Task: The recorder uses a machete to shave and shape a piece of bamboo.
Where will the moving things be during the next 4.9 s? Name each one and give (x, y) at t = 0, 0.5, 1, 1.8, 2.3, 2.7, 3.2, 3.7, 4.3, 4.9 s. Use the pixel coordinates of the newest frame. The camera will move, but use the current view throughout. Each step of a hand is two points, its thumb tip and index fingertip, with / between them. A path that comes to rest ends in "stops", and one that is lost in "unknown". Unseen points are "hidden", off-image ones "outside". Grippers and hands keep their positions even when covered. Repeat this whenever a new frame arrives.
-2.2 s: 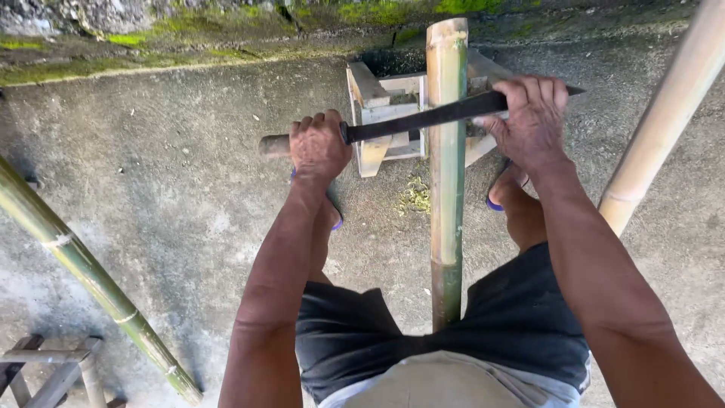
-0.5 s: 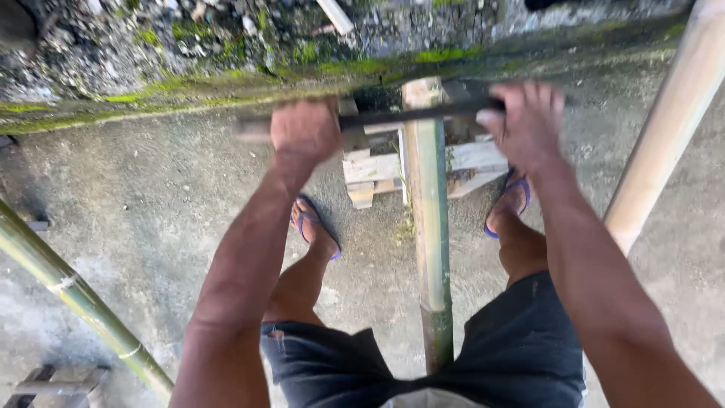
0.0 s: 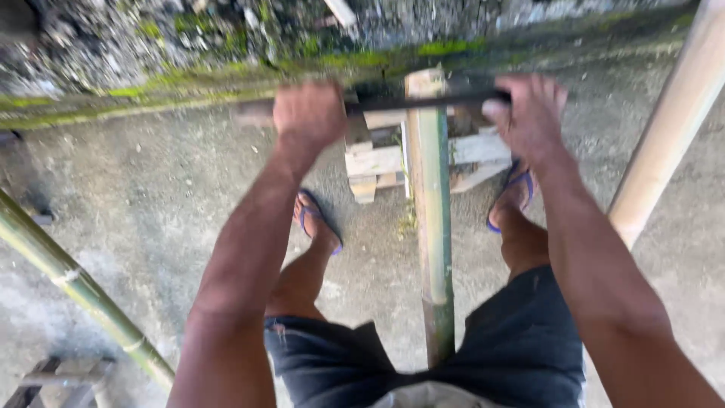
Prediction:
machete with wooden handle: (402, 104) (407, 122) (407, 133) (404, 113) (403, 157) (355, 159) (311, 261) (313, 280) (409, 202) (414, 163)
partly shaved green bamboo pole: (433, 218) (433, 218) (433, 218) (433, 218) (433, 218) (433, 218) (433, 218) (433, 218) (428, 235) (430, 239)
left hand: (351, 128)/(327, 106) (348, 126)/(326, 102) (346, 131)/(331, 127) (346, 130)/(326, 136) (333, 169)/(326, 169) (335, 209)/(327, 204) (372, 343)/(362, 338) (366, 344)/(361, 342) (336, 233)/(332, 219) (337, 176)/(338, 166)
right hand: (480, 116)/(495, 91) (482, 112)/(500, 87) (480, 117)/(499, 94) (482, 122)/(500, 98) (463, 157)/(477, 129) (444, 124)/(472, 71) (397, 274)/(401, 237) (427, 340)/(437, 323) (410, 288)/(447, 262) (410, 280)/(444, 256)

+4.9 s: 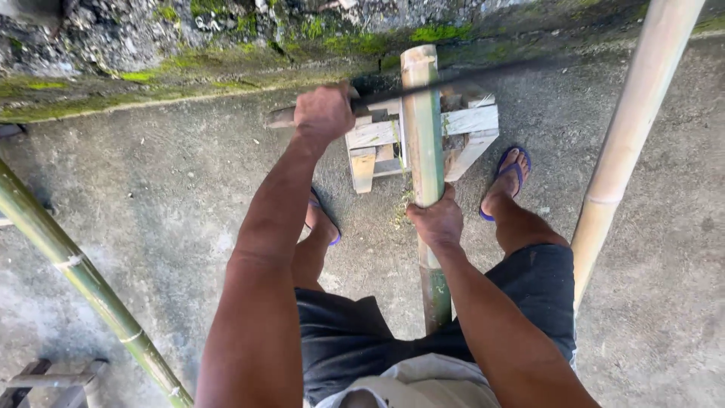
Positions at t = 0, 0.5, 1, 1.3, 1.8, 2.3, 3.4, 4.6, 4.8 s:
machete with wooden handle: (413, 91) (407, 91) (393, 84) (402, 101) (398, 81) (400, 85) (265, 214) (404, 273) (412, 257)
partly shaved green bamboo pole: (428, 187) (428, 187) (428, 189) (429, 190) (428, 190) (427, 190) (444, 224) (438, 261) (438, 261)
left hand: (343, 105)/(343, 99) (340, 100)/(337, 90) (337, 100)/(328, 90) (348, 99)/(339, 91) (341, 91)/(335, 85) (345, 101)/(335, 97) (335, 278)/(337, 276) (389, 297)/(369, 286) (377, 285)/(359, 275)
right hand: (412, 205)/(443, 183) (413, 206)/(443, 184) (413, 207)/(442, 185) (414, 207)/(442, 186) (416, 209)/(446, 189) (416, 209)/(442, 188) (393, 129)/(416, 100) (482, 272)/(494, 240) (500, 248)/(508, 220)

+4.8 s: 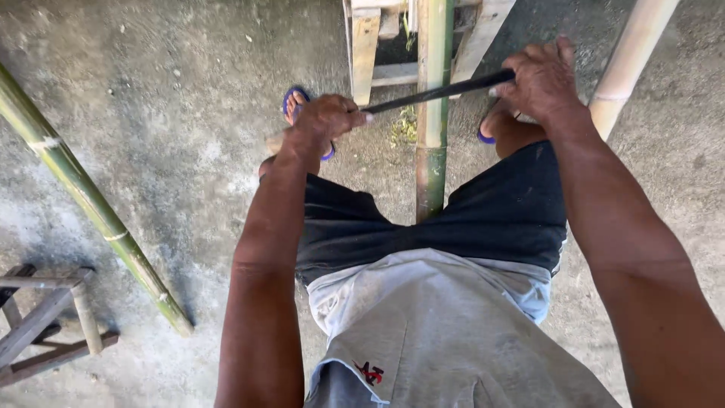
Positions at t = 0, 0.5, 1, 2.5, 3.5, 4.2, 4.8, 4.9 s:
machete with wooden handle: (408, 100) (411, 132) (412, 136) (430, 125) (406, 145) (399, 146) (390, 155) (401, 135)
left hand: (373, 117)/(356, 119) (378, 142)/(359, 143) (379, 146)/(361, 147) (395, 143)/(376, 152) (381, 150)/(360, 149) (374, 147)/(356, 149) (371, 161)/(350, 161) (373, 146)/(353, 155)
right hand: (494, 95)/(504, 66) (485, 140)/(491, 127) (485, 144)/(492, 129) (507, 125)/(515, 118) (480, 150)/(486, 146) (479, 135)/(488, 129) (476, 155)/(478, 150) (484, 142)/(484, 135)

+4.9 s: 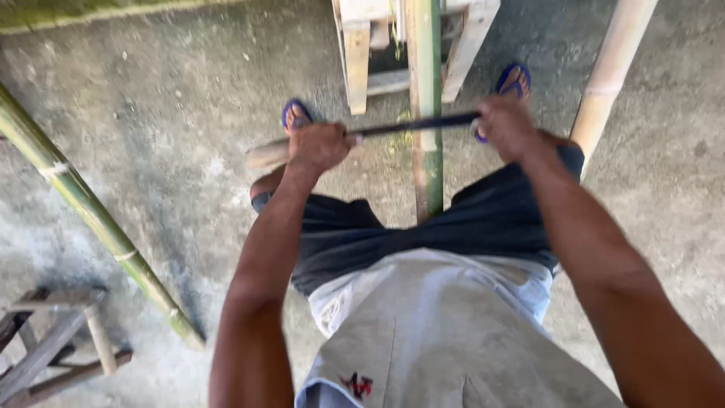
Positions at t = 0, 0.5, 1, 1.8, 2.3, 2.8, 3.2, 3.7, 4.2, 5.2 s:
machete with wooden handle: (391, 128) (422, 86) (211, 111) (240, 86) (261, 103) (289, 97) (357, 86) (371, 41) (368, 63) (378, 95)
partly shaved green bamboo pole: (426, 102) (426, 102) (426, 102) (426, 102) (413, 70) (416, 73) (421, 78) (424, 78) (422, 82) (428, 85)
left hand: (362, 141)/(343, 151) (382, 139)/(371, 152) (242, 133)/(262, 138) (263, 115)/(281, 124) (281, 126)/(294, 139) (319, 130)/(323, 139) (374, 139)/(371, 140) (386, 79)/(394, 77) (385, 117)/(391, 111) (392, 123)/(397, 129)
right hand: (476, 130)/(476, 123) (488, 87)/(503, 45) (377, 43)/(394, 1) (380, 86)/(383, 53) (399, 142)/(420, 111) (407, 146)/(397, 139) (413, 143)/(404, 136) (413, 135)/(407, 125) (409, 135)/(411, 128) (409, 137)/(424, 130)

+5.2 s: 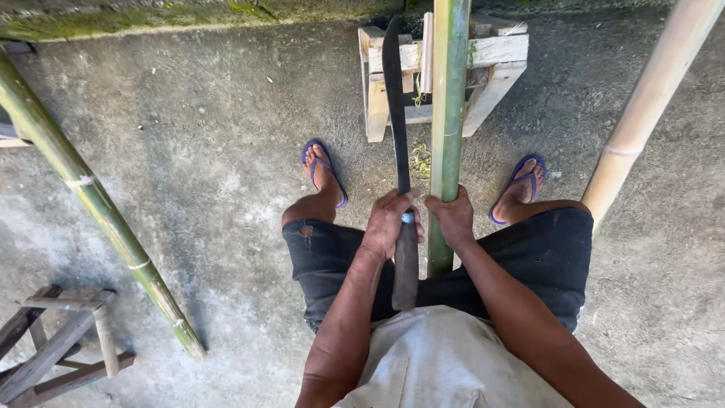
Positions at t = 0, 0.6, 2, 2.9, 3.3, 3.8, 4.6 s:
machete with wooden handle: (402, 164) (411, 213) (417, 226) (410, 88) outside outside outside
left hand: (414, 193)/(418, 196) (417, 241)/(426, 231) (423, 257)/(431, 256) (360, 142)/(353, 123) (332, 28)/(324, 16) (341, 1)/outside (402, 60)/(398, 36)
right hand: (428, 199)/(442, 191) (428, 212)/(442, 201) (426, 216)/(441, 208) (473, 52)/(486, 0) outside unknown

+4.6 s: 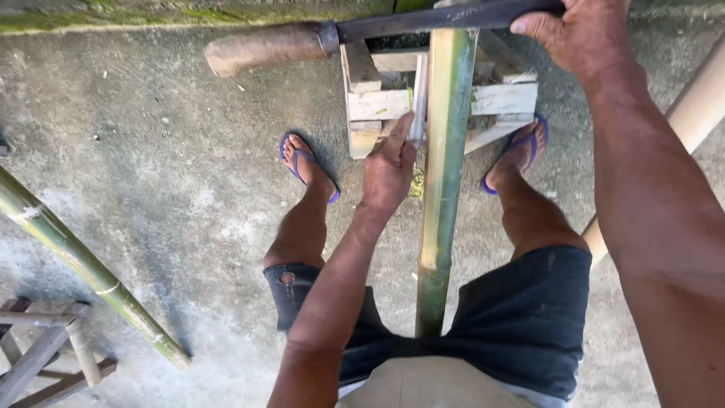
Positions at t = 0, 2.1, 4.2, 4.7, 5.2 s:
machete with wooden handle: (413, 20) (420, 70) outside outside (437, 63)
left hand: (411, 139)/(407, 112) (395, 91)/(357, 86) (405, 11)/(363, 17) (405, 7)/outside (408, 87)/(367, 77)

